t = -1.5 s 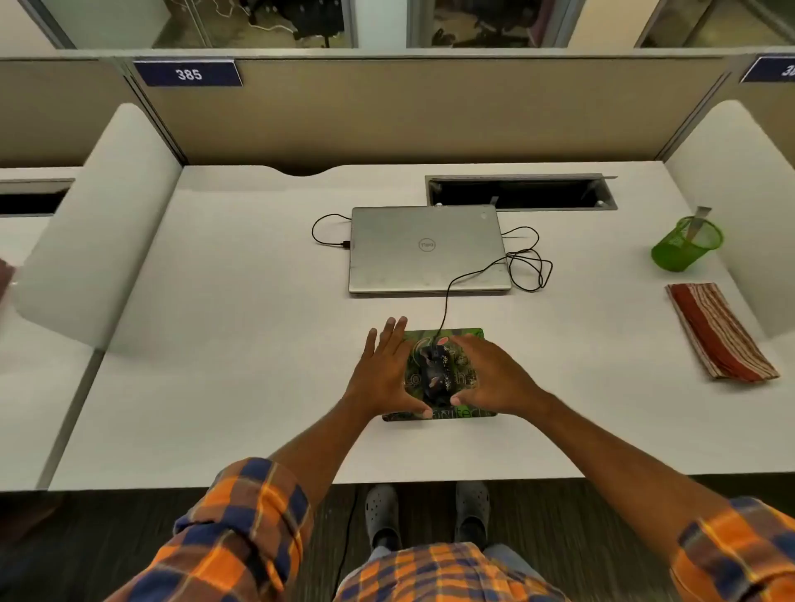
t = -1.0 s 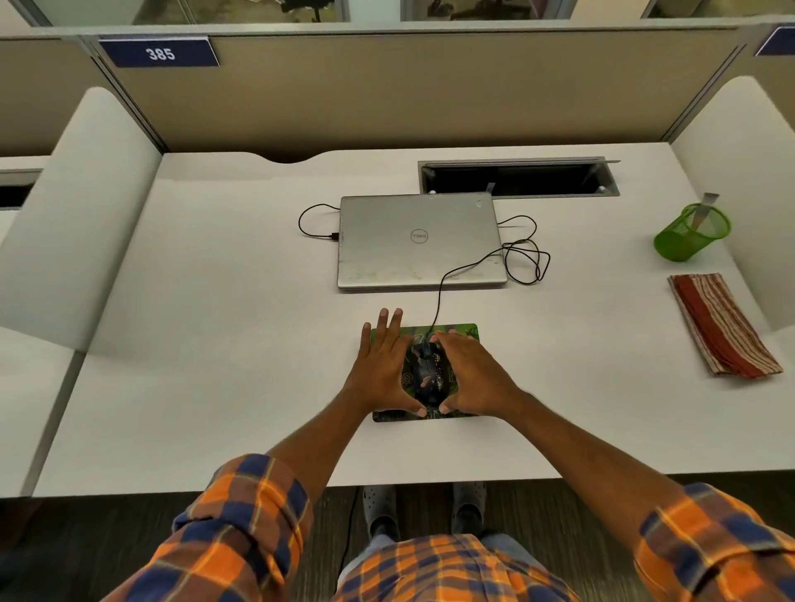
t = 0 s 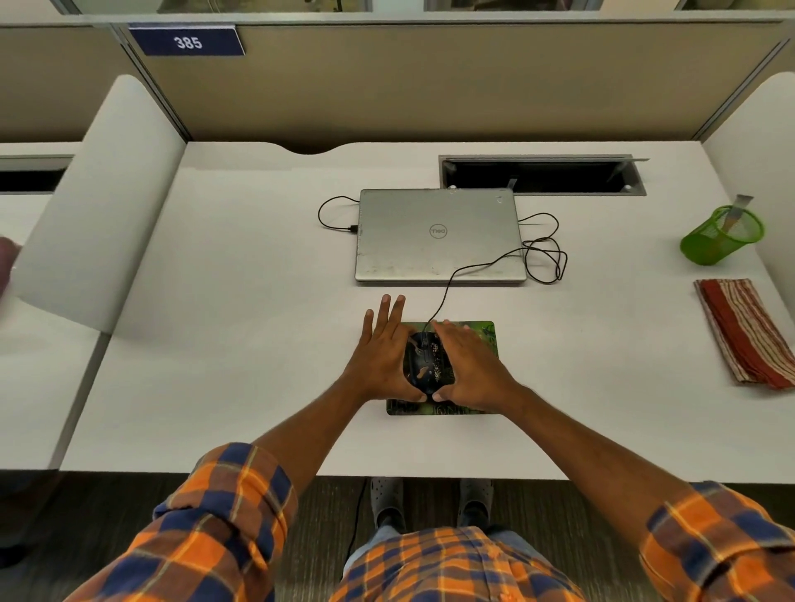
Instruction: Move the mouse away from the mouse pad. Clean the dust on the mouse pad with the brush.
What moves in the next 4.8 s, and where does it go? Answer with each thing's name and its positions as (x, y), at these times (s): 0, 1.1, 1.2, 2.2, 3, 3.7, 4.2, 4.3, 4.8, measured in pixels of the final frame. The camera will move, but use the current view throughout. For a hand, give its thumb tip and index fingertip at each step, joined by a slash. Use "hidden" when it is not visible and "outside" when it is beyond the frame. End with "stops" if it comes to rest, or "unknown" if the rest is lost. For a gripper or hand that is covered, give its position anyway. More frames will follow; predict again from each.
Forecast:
black wired mouse: (426, 361) (340, 363) stops
small wooden-handled brush: (729, 220) (729, 220) (729, 220) (729, 220) (729, 220) (729, 220) (740, 218) (748, 211) (686, 216)
left hand: (429, 395)/(413, 327) (336, 399)/(326, 335) (334, 399)/(325, 336) (369, 354)/(376, 299) (658, 261)/(662, 252) (750, 207)/(736, 189) (754, 207)/(755, 201) (763, 197)/(768, 193) (667, 202)/(666, 192)
right hand: (426, 398)/(435, 320) (334, 399)/(348, 323) (333, 399)/(348, 324) (384, 377)/(406, 308) (679, 268)/(694, 245) (744, 218)/(751, 223) (751, 217)/(754, 212) (761, 208)/(767, 203) (692, 227)/(690, 225)

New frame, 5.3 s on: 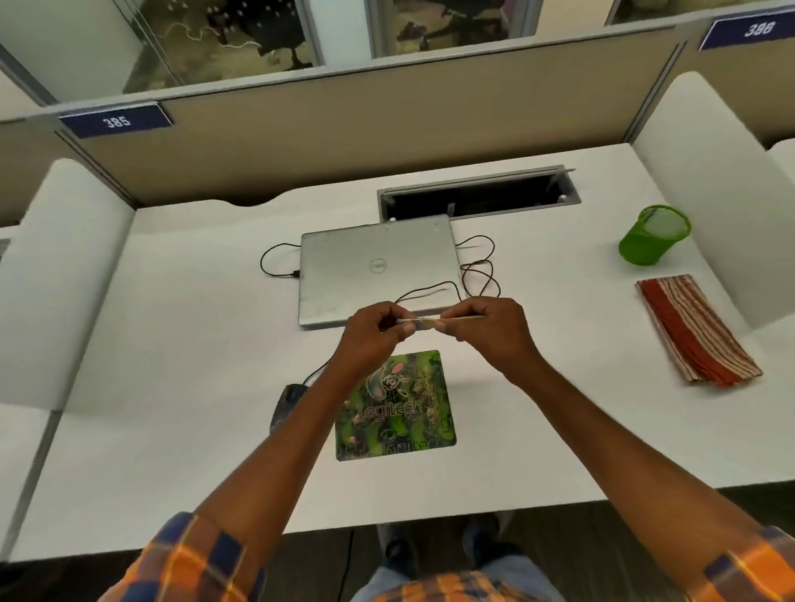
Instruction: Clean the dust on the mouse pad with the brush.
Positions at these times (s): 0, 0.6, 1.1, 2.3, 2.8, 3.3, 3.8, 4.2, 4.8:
small wooden-handled brush: (440, 321) (433, 344) (422, 354) (413, 361) (422, 360) (435, 367) (441, 376) (434, 371) (420, 358)
left hand: (409, 329)/(411, 326) (405, 362)/(403, 356) (390, 405)/(394, 357) stops
right hand: (440, 325)/(445, 319) (419, 353)/(424, 346) (412, 361)/(410, 356) (410, 370)/(402, 364) (423, 367)/(415, 361) (430, 371)/(424, 368) (437, 382)/(433, 378) (433, 377)/(426, 372) (419, 362)/(418, 360)

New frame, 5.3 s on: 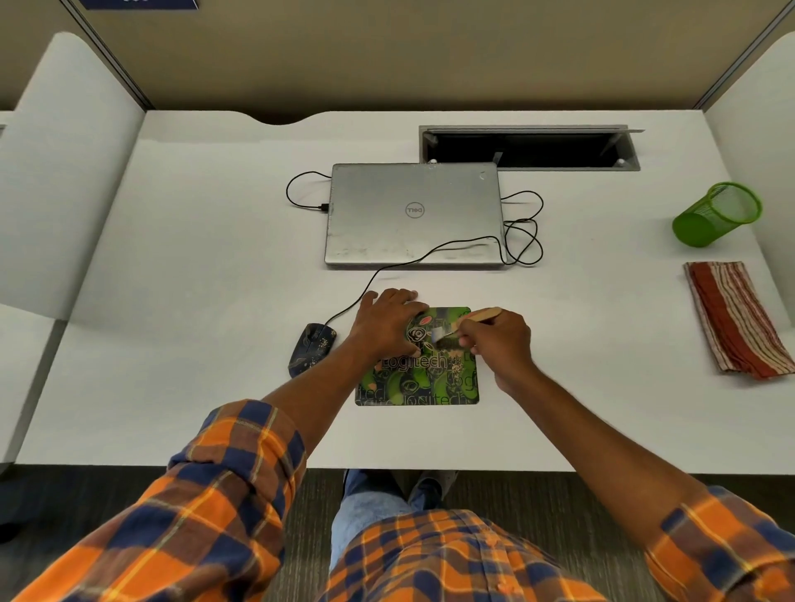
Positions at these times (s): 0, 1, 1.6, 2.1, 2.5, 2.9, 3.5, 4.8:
small wooden-handled brush: (465, 321) (462, 363) (473, 351) (481, 338) (479, 358) (470, 372) (462, 374) (488, 386)
right hand: (462, 330)/(461, 327) (474, 371)/(461, 364) (478, 361)/(468, 353) (480, 345)/(473, 339) (476, 365)/(470, 359) (470, 378)/(461, 371) (463, 383)/(453, 373) (488, 392)/(476, 385)

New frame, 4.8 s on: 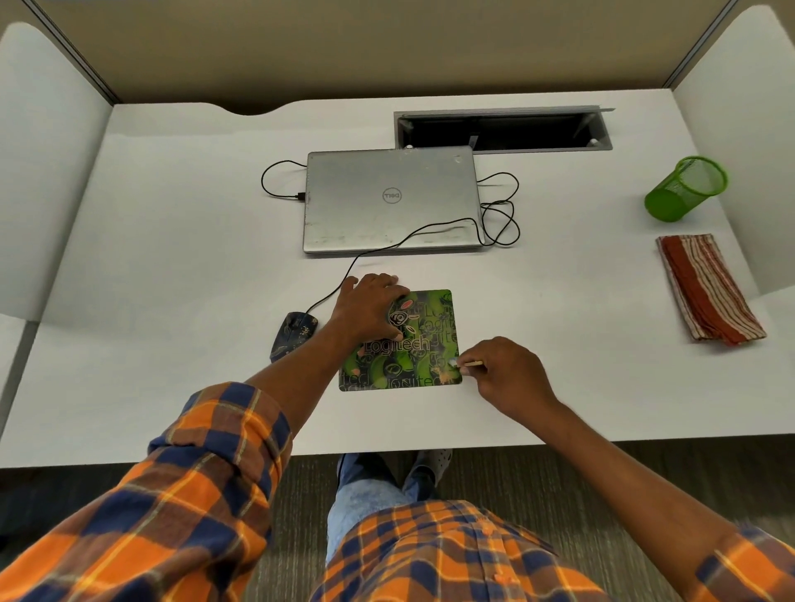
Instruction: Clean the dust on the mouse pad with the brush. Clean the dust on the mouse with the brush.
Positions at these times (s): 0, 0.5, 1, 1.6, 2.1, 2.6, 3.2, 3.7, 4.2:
small wooden-handled brush: (470, 364) (451, 352) (454, 363) (470, 372) (473, 393) (462, 404) (465, 387) (456, 377) (393, 340)
left hand: (402, 340)/(405, 288) (402, 340)/(405, 289) (402, 340)/(405, 289) (402, 341)/(405, 290) (402, 341)/(405, 290) (402, 341)/(405, 290) (401, 342)/(405, 290) (401, 341)/(406, 291) (337, 305)/(344, 271)
right hand: (470, 369)/(458, 364) (452, 361)/(442, 353) (450, 369)/(442, 362) (473, 380)/(461, 368) (475, 399)/(464, 388) (470, 412)/(454, 398) (468, 391)/(455, 379) (450, 382)/(443, 374) (384, 342)/(384, 332)

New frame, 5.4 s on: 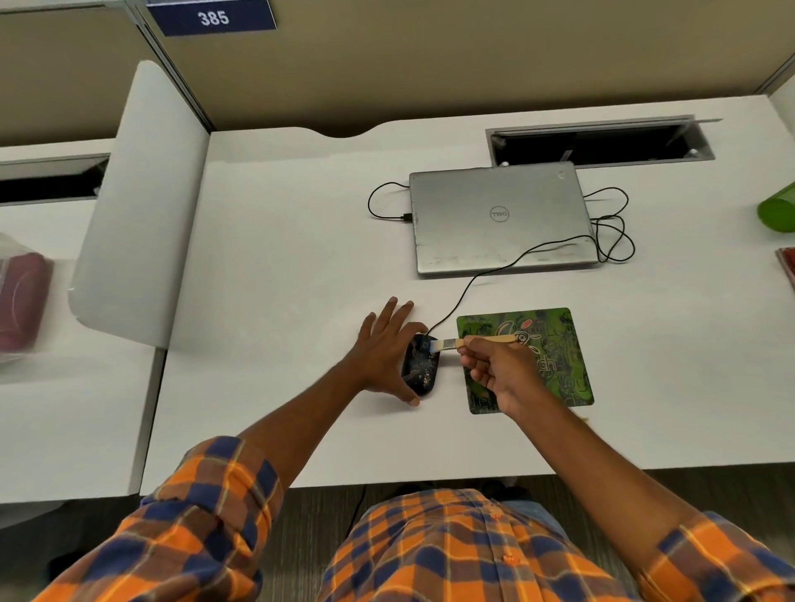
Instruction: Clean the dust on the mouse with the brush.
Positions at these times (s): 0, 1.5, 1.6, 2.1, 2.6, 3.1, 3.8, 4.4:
small wooden-handled brush: (473, 341) (474, 344) (477, 342) (478, 352) (472, 362) (465, 365) (468, 380) (468, 385)
right hand: (466, 343)/(464, 344) (472, 346)/(470, 348) (474, 344)/(472, 344) (477, 355)/(475, 352) (471, 366)/(469, 361) (461, 366)/(461, 364) (463, 379)/(465, 375) (465, 384)/(468, 379)

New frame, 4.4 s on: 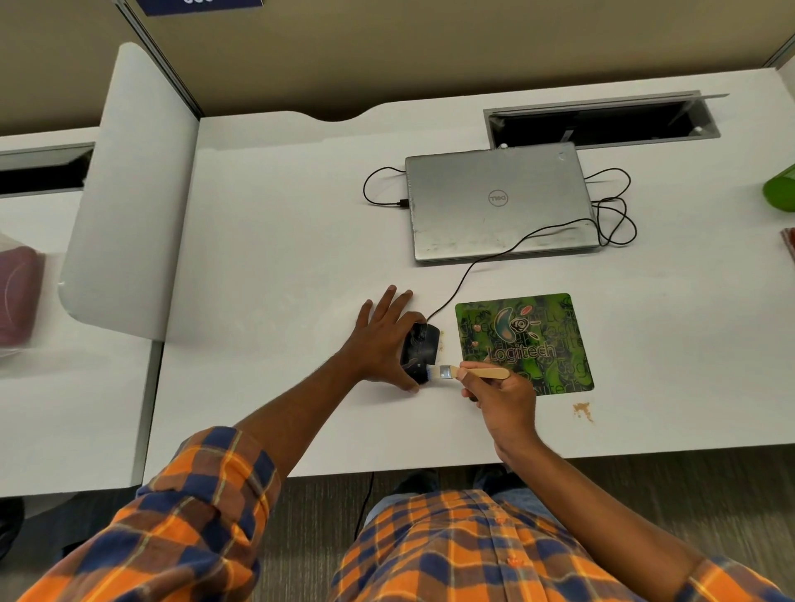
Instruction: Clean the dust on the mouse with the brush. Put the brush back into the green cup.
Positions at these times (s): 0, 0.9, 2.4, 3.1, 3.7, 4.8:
small wooden-handled brush: (467, 372) (464, 349) (657, 265) outside outside outside
red striped cloth: (790, 242) (790, 242) (790, 242) (790, 242) (790, 242) outside
left hand: (419, 388)/(419, 318) (419, 387)/(419, 317) (687, 225)/(681, 219) outside outside (760, 240)/(785, 222)
right hand: (464, 371)/(467, 367) (459, 350)/(460, 345) (699, 244)/(701, 218) outside outside outside

